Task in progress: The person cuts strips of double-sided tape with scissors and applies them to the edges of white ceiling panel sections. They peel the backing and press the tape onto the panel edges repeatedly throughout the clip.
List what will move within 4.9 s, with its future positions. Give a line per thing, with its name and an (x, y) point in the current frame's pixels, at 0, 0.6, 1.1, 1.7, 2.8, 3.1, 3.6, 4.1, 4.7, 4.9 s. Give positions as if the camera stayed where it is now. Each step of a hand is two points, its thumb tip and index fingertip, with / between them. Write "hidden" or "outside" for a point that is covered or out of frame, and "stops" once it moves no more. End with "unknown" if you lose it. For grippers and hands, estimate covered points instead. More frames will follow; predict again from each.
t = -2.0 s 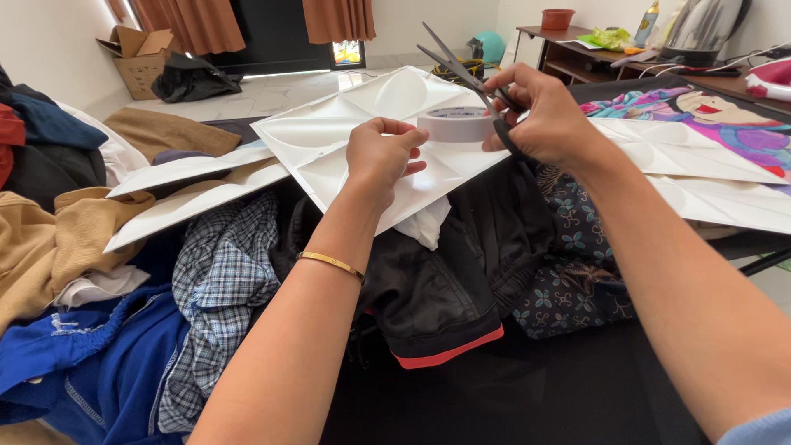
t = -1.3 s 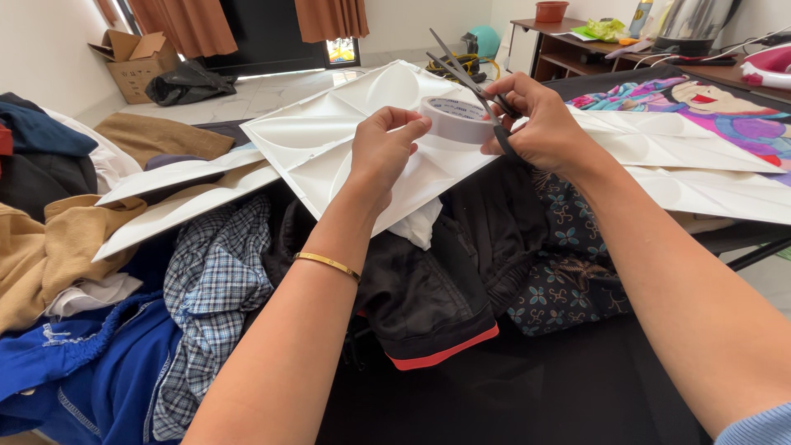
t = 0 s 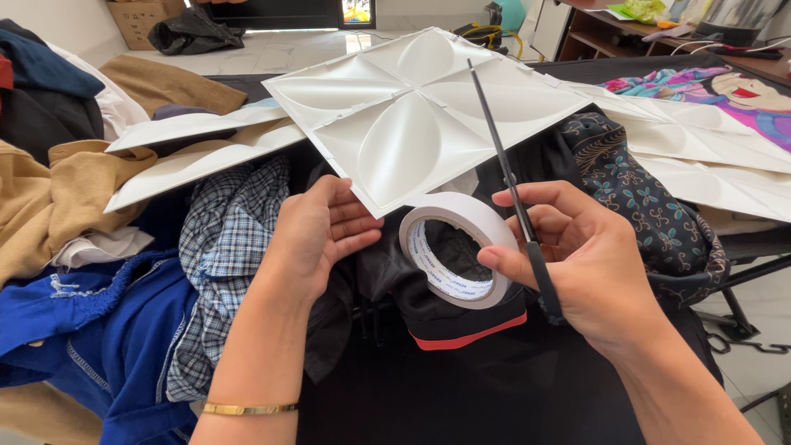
black-handled scissors: (517, 204) (473, 201) (485, 198) (555, 214) (547, 246) (549, 250) (562, 250) (626, 267) (577, 277) (572, 274)
roll of white double-sided tape: (459, 250) (438, 257) (453, 257) (526, 269) (506, 322) (509, 327) (520, 332) (518, 340) (520, 340) (513, 336)
white embossed ceiling panel: (414, 94) (409, 96) (414, 95) (553, 106) (586, 125) stops
strip of white tape: hidden hidden hidden hidden (502, 209) (504, 213) (502, 210) (501, 226) (505, 222) (505, 218)
left hand: (340, 181)/(367, 194) (367, 190)/(384, 202) (404, 189)/(405, 209) (487, 170)/(482, 192) (439, 164)/(466, 193) (458, 155)/(474, 182) (498, 245)/(473, 275) (513, 273)/(505, 306) (521, 268)/(508, 298) (516, 264)/(508, 292)
right hand: (485, 259)/(496, 203) (453, 263)/(465, 206) (462, 261)/(476, 207) (526, 269)/(544, 214) (512, 284)/(528, 246) (518, 293)/(531, 250) (534, 304)/(539, 245) (631, 321)/(596, 261) (602, 336)/(558, 293) (600, 333)/(565, 298)

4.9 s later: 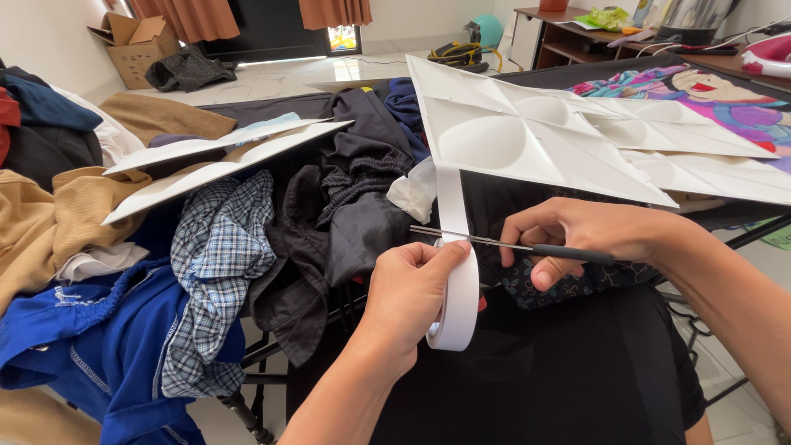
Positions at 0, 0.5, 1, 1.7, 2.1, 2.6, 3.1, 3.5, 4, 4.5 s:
black-handled scissors: (517, 247) (501, 235) (481, 242) (494, 248) (525, 236) (490, 246) (480, 240) (476, 240) (477, 249) (475, 253)
roll of white double-sided tape: (454, 297) (423, 287) (321, 183) stops
white embossed ceiling panel: (520, 117) (520, 117) (520, 117) (528, 114) (480, 94) stops
strip of white tape: (451, 200) (448, 184) (448, 184) (448, 184) (430, 182) stops
left hand: (463, 240)/(460, 267) (434, 235)/(443, 257) (371, 197)/(347, 184) (453, 117)/(452, 124) (402, 115)/(413, 131) (435, 199)/(436, 218) (443, 203)/(449, 214) (442, 204)/(449, 215) (440, 206)/(448, 218) (435, 206)/(443, 218)
right hand: (536, 293)/(517, 271) (540, 264)/(503, 271) (529, 229)/(470, 283) (544, 247)/(487, 289) (578, 226)/(504, 276) (519, 232)/(466, 286) (501, 224)/(456, 279) (493, 227)/(457, 276) (487, 243)/(466, 282) (476, 254)/(466, 287)

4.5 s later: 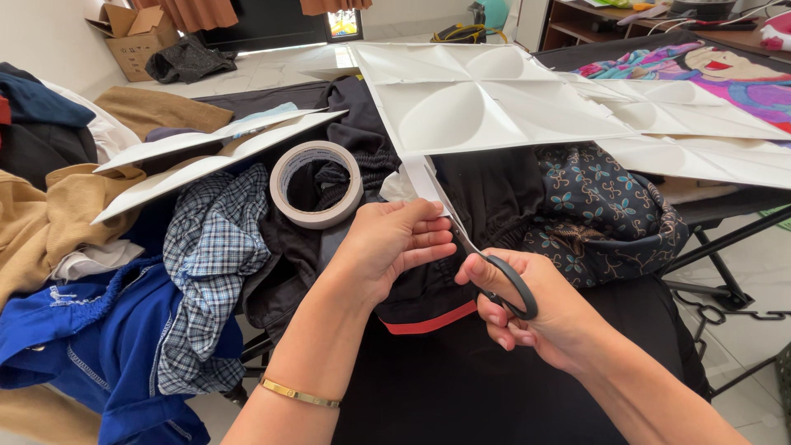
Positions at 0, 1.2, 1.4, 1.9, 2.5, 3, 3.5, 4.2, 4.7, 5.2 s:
black-handled scissors: (475, 252) (472, 260) (493, 281) (498, 247) (448, 210) (443, 220) (437, 222) (445, 217) (476, 245) (533, 158)
strip of white tape: (424, 182) (422, 184) (423, 186) (422, 190) (418, 189) (414, 190) (414, 193) (424, 191) (414, 158) (411, 191)
left hand: (433, 203)/(441, 215) (441, 191)/(445, 203) (436, 195)/(439, 206) (437, 203)/(440, 216) (433, 205)/(436, 217) (429, 206)/(431, 222) (427, 204)/(429, 218) (423, 192)/(425, 202) (412, 147)/(417, 154) (403, 194)/(409, 213)
right hand: (475, 254)/(466, 287) (505, 238)/(448, 296) (542, 258)/(470, 324) (550, 223)/(482, 290) (468, 180)/(436, 244) (450, 199)/(430, 247) (444, 213)/(442, 257) (473, 186)/(431, 250) (523, 232)/(458, 275) (496, 167)/(509, 176)

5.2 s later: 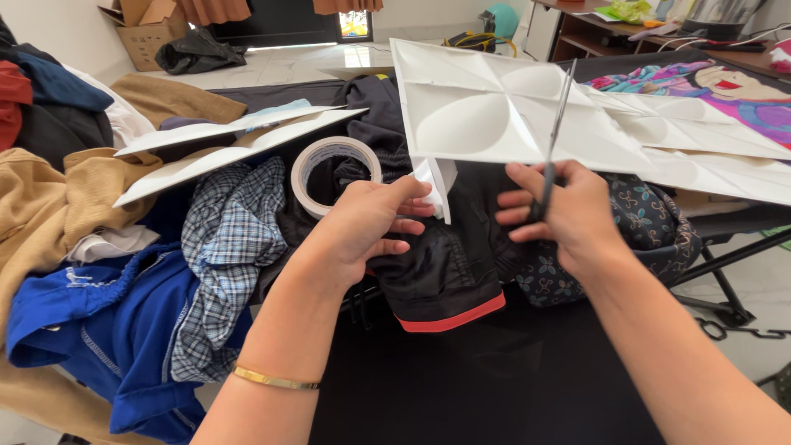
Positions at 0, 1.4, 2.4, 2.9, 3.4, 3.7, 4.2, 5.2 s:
black-handled scissors: (550, 158) (486, 120) (483, 118) (483, 118) (495, 112) (497, 130) (493, 117) (490, 119)
white embossed ceiling panel: (507, 95) (474, 76) stops
strip of white tape: (431, 183) (421, 162) (419, 165) (421, 152) (421, 140) stops
left hand: (423, 186)/(427, 205) (409, 183)/(413, 191) (397, 184)/(408, 196) (421, 169)/(421, 184) (415, 151)/(425, 157) (417, 154)/(424, 163) (427, 160)/(434, 169) (427, 155)/(419, 183)
right hand: (514, 166)/(525, 175) (449, 143)/(468, 137) (447, 134)/(466, 136) (448, 137)/(463, 137) (458, 137)/(468, 138) (462, 147)/(471, 152) (454, 152)/(473, 130) (446, 157)/(468, 136)

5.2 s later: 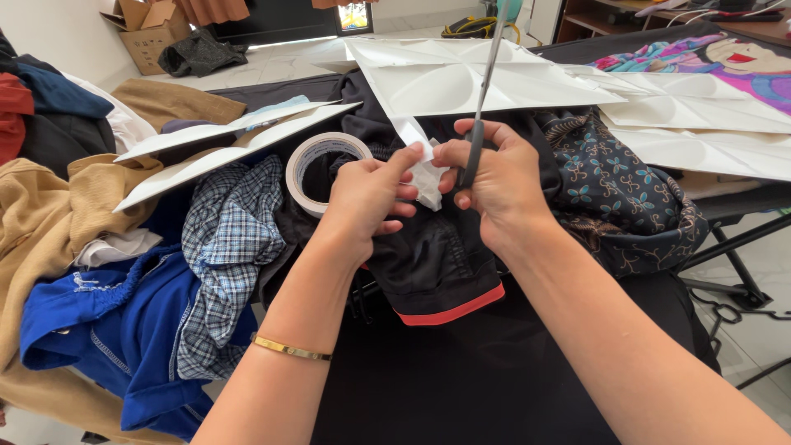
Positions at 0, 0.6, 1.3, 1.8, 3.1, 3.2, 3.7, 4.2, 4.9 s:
black-handled scissors: (480, 111) (482, 115) (494, 203) (444, 193) (442, 206) (442, 205) (441, 208) (439, 197) (477, 222)
left hand: (417, 150)/(411, 180) (413, 147)/(424, 156) (407, 144)/(414, 154) (410, 156)/(419, 166) (412, 160)/(418, 174) (414, 160)/(418, 175) (414, 160)/(418, 174) (413, 156)/(418, 168) (401, 137)/(408, 155)
right hand: (436, 152)/(458, 129) (441, 145)/(461, 132) (523, 190)/(480, 247) (452, 188)/(442, 237) (428, 209)/(438, 242) (428, 209)/(439, 243) (426, 219)/(436, 244) (453, 184)/(426, 235) (514, 198)/(449, 265)

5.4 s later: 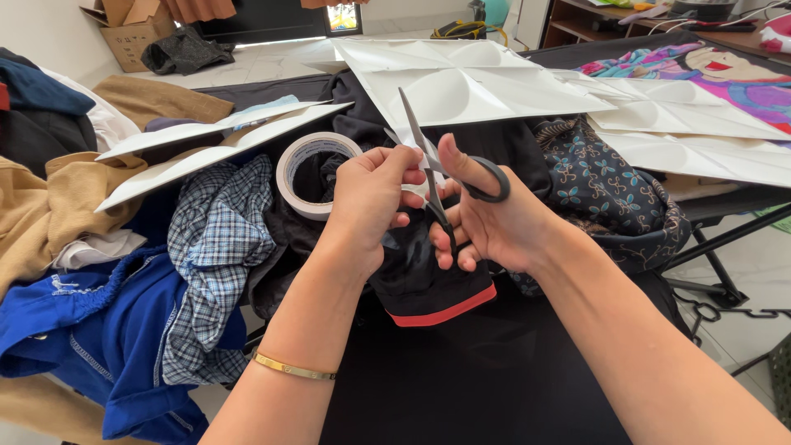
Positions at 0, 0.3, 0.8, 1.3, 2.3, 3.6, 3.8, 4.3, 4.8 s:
black-handled scissors: (436, 169) (427, 168) (423, 169) (417, 174) (480, 237) (456, 102) (460, 113) (470, 141) (442, 133)
white embossed ceiling panel: (460, 70) (460, 70) (460, 70) (460, 70) (460, 70) (469, 80) (484, 89) stops
strip of white tape: (413, 151) (412, 148) (409, 148) (407, 149) (401, 155) (389, 159) (378, 158) (377, 154) (375, 152)
left hand: (414, 153)/(420, 166) (412, 157)/(418, 170) (413, 158)/(416, 172) (405, 157)/(409, 172) (407, 152)/(384, 168) (408, 164)/(382, 163) (396, 157)/(367, 154) (397, 156)/(369, 159) (391, 152)/(363, 151)
right hand: (457, 134)/(425, 209) (444, 131)/(420, 203) (437, 138)/(421, 200) (422, 157)/(409, 208) (520, 217)/(466, 261) (455, 153)/(484, 110) (449, 157)/(481, 120) (504, 132)/(501, 173) (462, 121)/(468, 165)

